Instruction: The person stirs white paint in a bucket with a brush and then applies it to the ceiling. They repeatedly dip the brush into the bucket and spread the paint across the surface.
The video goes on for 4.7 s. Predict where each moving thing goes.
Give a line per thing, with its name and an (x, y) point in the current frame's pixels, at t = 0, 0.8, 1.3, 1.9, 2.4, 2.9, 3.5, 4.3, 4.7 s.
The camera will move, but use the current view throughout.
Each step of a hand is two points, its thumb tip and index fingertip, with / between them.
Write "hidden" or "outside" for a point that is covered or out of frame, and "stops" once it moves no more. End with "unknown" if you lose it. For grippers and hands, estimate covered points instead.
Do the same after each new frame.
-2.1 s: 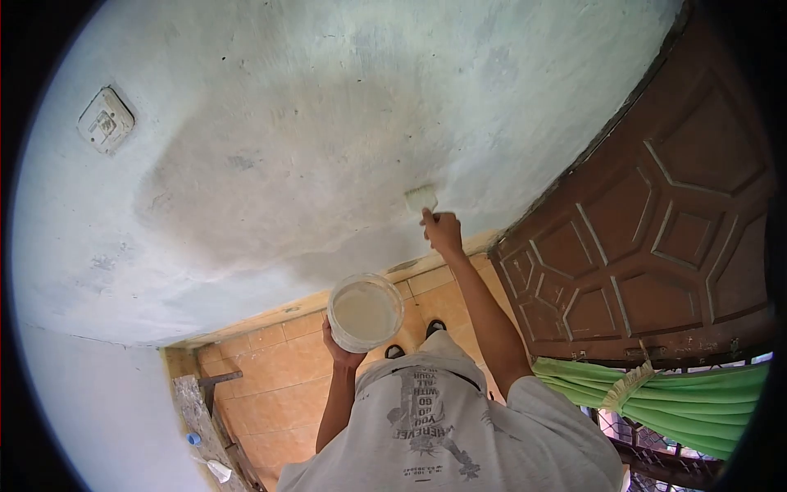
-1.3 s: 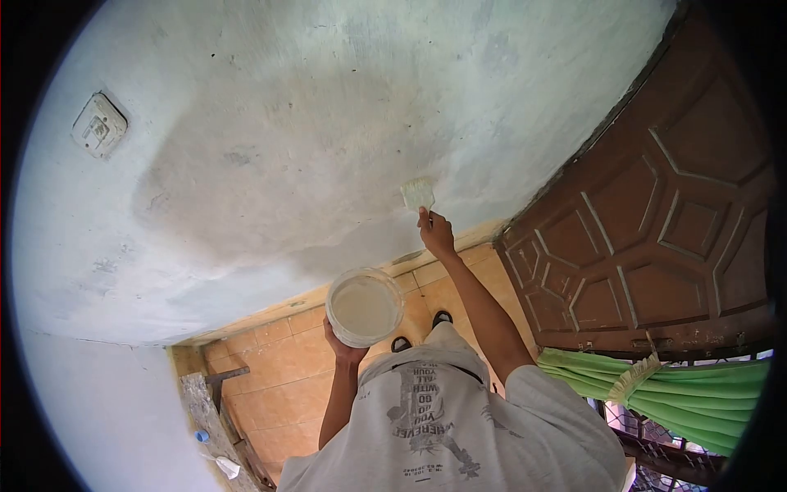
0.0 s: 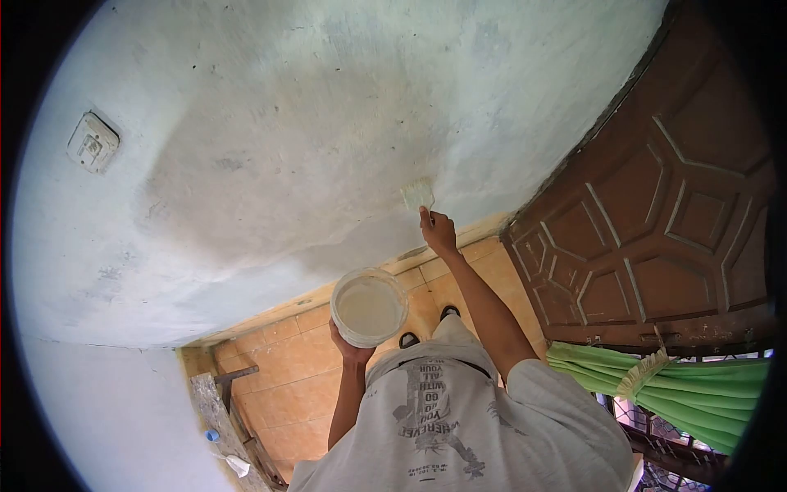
white paint bucket: (369, 307) (373, 302) (373, 302) (356, 307) (360, 307) (380, 299) (396, 333) (396, 331) (389, 332)
white paintbrush: (419, 198) (419, 183) (421, 145) (422, 208) (423, 211) (433, 136) (419, 206) (422, 213) (427, 223)
left hand: (333, 314)/(355, 295) (335, 308)/(357, 289) (332, 308)/(355, 290) (319, 316)/(341, 296) (324, 316)/(345, 294) (347, 312)/(367, 290) (368, 348)/(382, 324) (368, 346)/(382, 323) (359, 346)/(373, 323)
right hand: (420, 207)/(422, 226) (420, 191)/(421, 213) (425, 158)/(423, 185) (421, 215)/(423, 233) (425, 214)/(423, 230) (441, 157)/(435, 176) (423, 217)/(424, 228) (423, 220)/(422, 236) (428, 227)/(431, 243)

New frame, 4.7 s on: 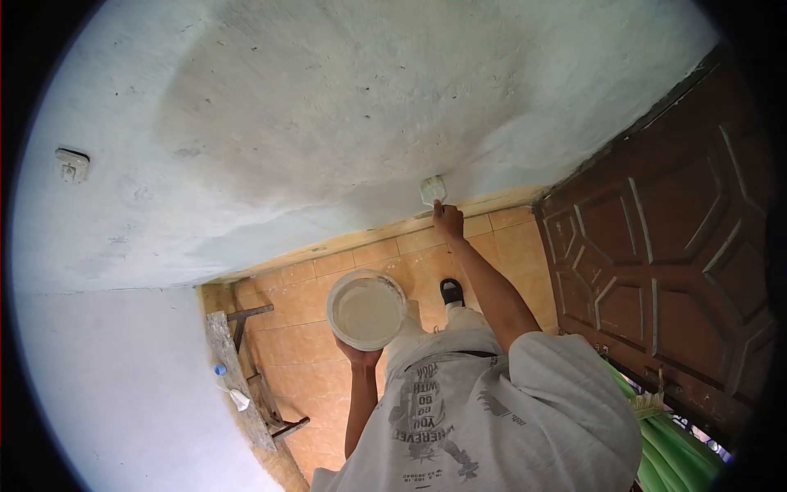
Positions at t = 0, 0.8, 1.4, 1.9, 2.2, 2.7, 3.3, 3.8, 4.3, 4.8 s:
white paint bucket: (366, 309) (371, 309) (374, 310) (371, 306) (368, 297) (350, 265) (331, 251) (329, 253) (328, 255) (321, 254)
white paintbrush: (434, 192) (427, 183) (431, 187) (428, 189) (426, 186) (402, 130) (401, 147) (360, 139) (359, 163) (344, 124)
right hand: (433, 198)/(437, 214) (427, 194)/(429, 204) (430, 195)/(428, 214) (428, 198)/(431, 213) (426, 193)/(425, 214) (407, 139)/(405, 171) (401, 169)/(396, 197) (360, 154)/(364, 180) (360, 183)/(357, 203) (341, 145)/(347, 169)

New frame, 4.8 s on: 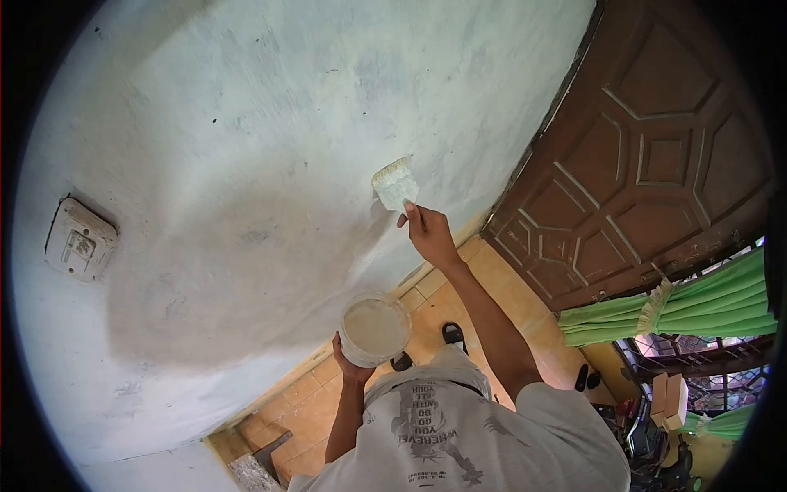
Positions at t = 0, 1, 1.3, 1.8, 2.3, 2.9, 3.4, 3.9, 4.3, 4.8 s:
white paint bucket: (375, 328) (372, 336) (375, 333) (359, 330) (365, 330) (397, 331) (428, 362) (429, 370) (418, 355) (419, 347)
white paintbrush: (396, 188) (404, 222) (406, 211) (400, 207) (408, 202) (415, 245) (401, 204) (412, 235) (410, 229) (408, 210)
left hand: (336, 332)/(360, 316) (337, 341)/(360, 324) (338, 338)/(363, 322) (324, 336)/(347, 317) (332, 342)/(351, 320) (367, 354)/(380, 327) (406, 387)/(410, 358) (411, 397)/(413, 368) (396, 383)/(400, 354) (394, 373)/(400, 345)
right hand: (406, 204)/(404, 227) (416, 237)/(422, 248) (421, 225)/(428, 240) (416, 225)/(419, 232) (421, 219)/(422, 235) (419, 250)/(420, 266) (415, 224)/(420, 240) (417, 243)/(417, 261) (415, 239)/(418, 259) (418, 225)/(422, 248)

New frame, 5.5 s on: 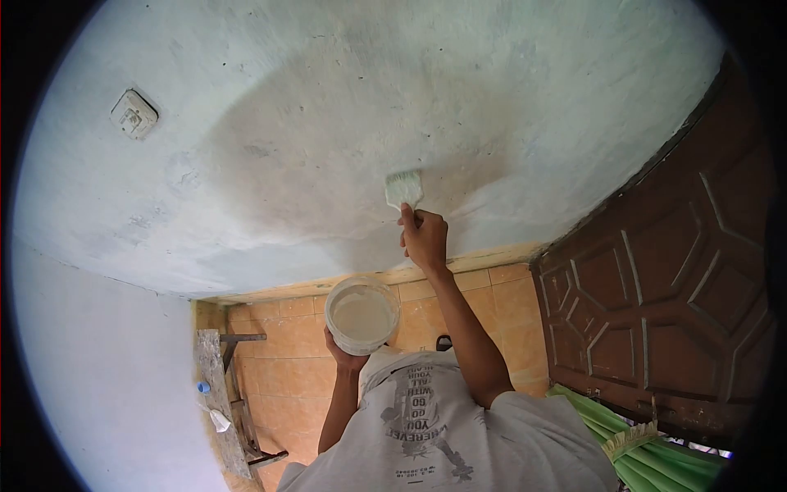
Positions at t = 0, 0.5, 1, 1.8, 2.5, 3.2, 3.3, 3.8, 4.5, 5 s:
white paint bucket: (360, 315) (365, 312) (368, 312) (368, 318) (369, 329) (408, 337) (406, 340) (406, 332) (398, 330) (370, 318)
white paintbrush: (405, 192) (414, 225) (405, 187) (401, 141) (413, 238) (407, 346) (404, 349) (398, 335) (403, 333) (412, 295)
left hand: (327, 322)/(351, 304) (331, 318)/(354, 300) (334, 318)/(357, 301) (335, 329)/(359, 307) (334, 342)/(353, 319) (355, 327)/(387, 298) (364, 325)/(394, 299) (363, 327)/(388, 306) (355, 332)/(378, 315) (334, 320)/(357, 306)
right hand: (403, 206)/(401, 230) (412, 228)/(409, 249) (406, 208)/(407, 227) (400, 168)/(395, 203) (413, 239)/(414, 260) (433, 356)/(414, 345) (423, 351)/(405, 341) (418, 344)/(416, 341) (426, 342)/(416, 330) (434, 311)/(426, 304)

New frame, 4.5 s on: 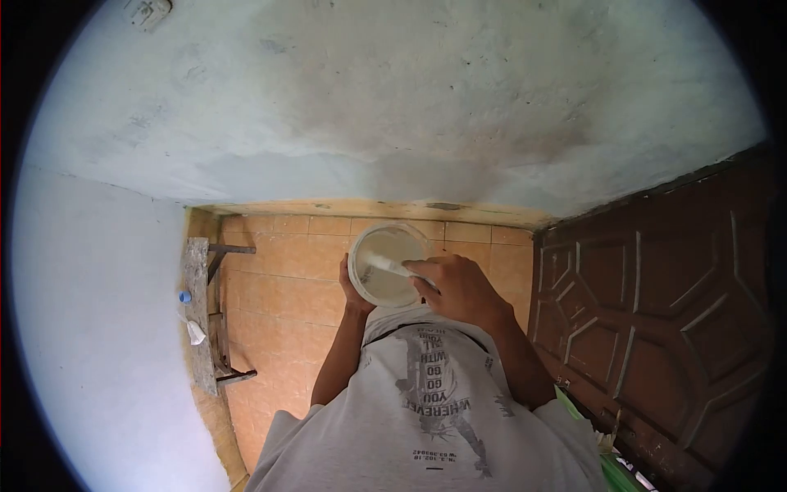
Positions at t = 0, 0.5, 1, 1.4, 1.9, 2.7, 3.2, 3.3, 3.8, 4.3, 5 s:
white paint bucket: (389, 264) (362, 245) (329, 252) (328, 240) (331, 241) (331, 243) (337, 246) (337, 248) (336, 241) stops
white paintbrush: (393, 267) (413, 227) (432, 175) (438, 140) (434, 156) (436, 147) (436, 145) (437, 145) (436, 141) (436, 165) (439, 162)
left hand: (342, 257)/(371, 244) (323, 241)/(351, 230) (299, 251)/(320, 238) (298, 241)/(319, 226) (297, 240)/(319, 226) (296, 242)/(320, 227) (299, 244)/(324, 229) (298, 247)/(323, 231) (298, 242)/(324, 227) stops
right hand: (417, 283)/(408, 268) (433, 251)/(425, 241) (431, 183)/(431, 190) (432, 154)/(434, 161) (431, 165)/(429, 175) (432, 152)/(425, 165) (432, 154)/(424, 165) (432, 150)/(425, 162) (434, 150)/(426, 164) (432, 173)/(426, 189) (435, 171)/(428, 187)

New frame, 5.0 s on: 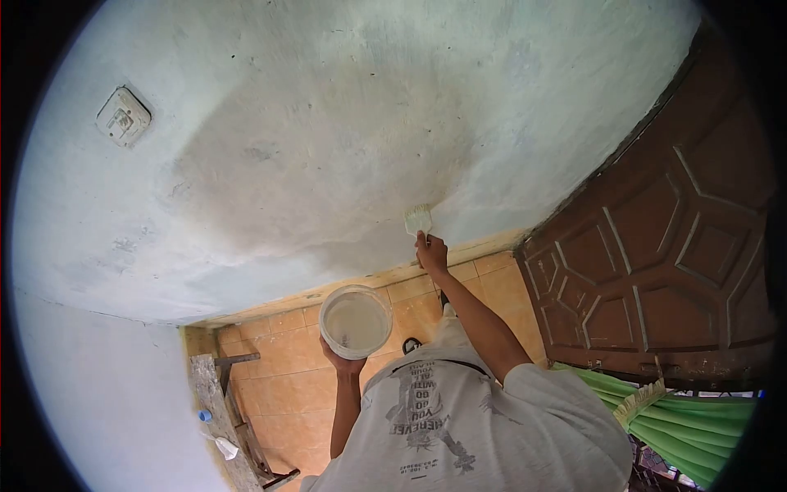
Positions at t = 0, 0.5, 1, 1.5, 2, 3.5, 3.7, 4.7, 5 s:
white paintbrush: (419, 223) (419, 203) (420, 215) (417, 210) (415, 214) (416, 217) (421, 241) (411, 206) (416, 231)

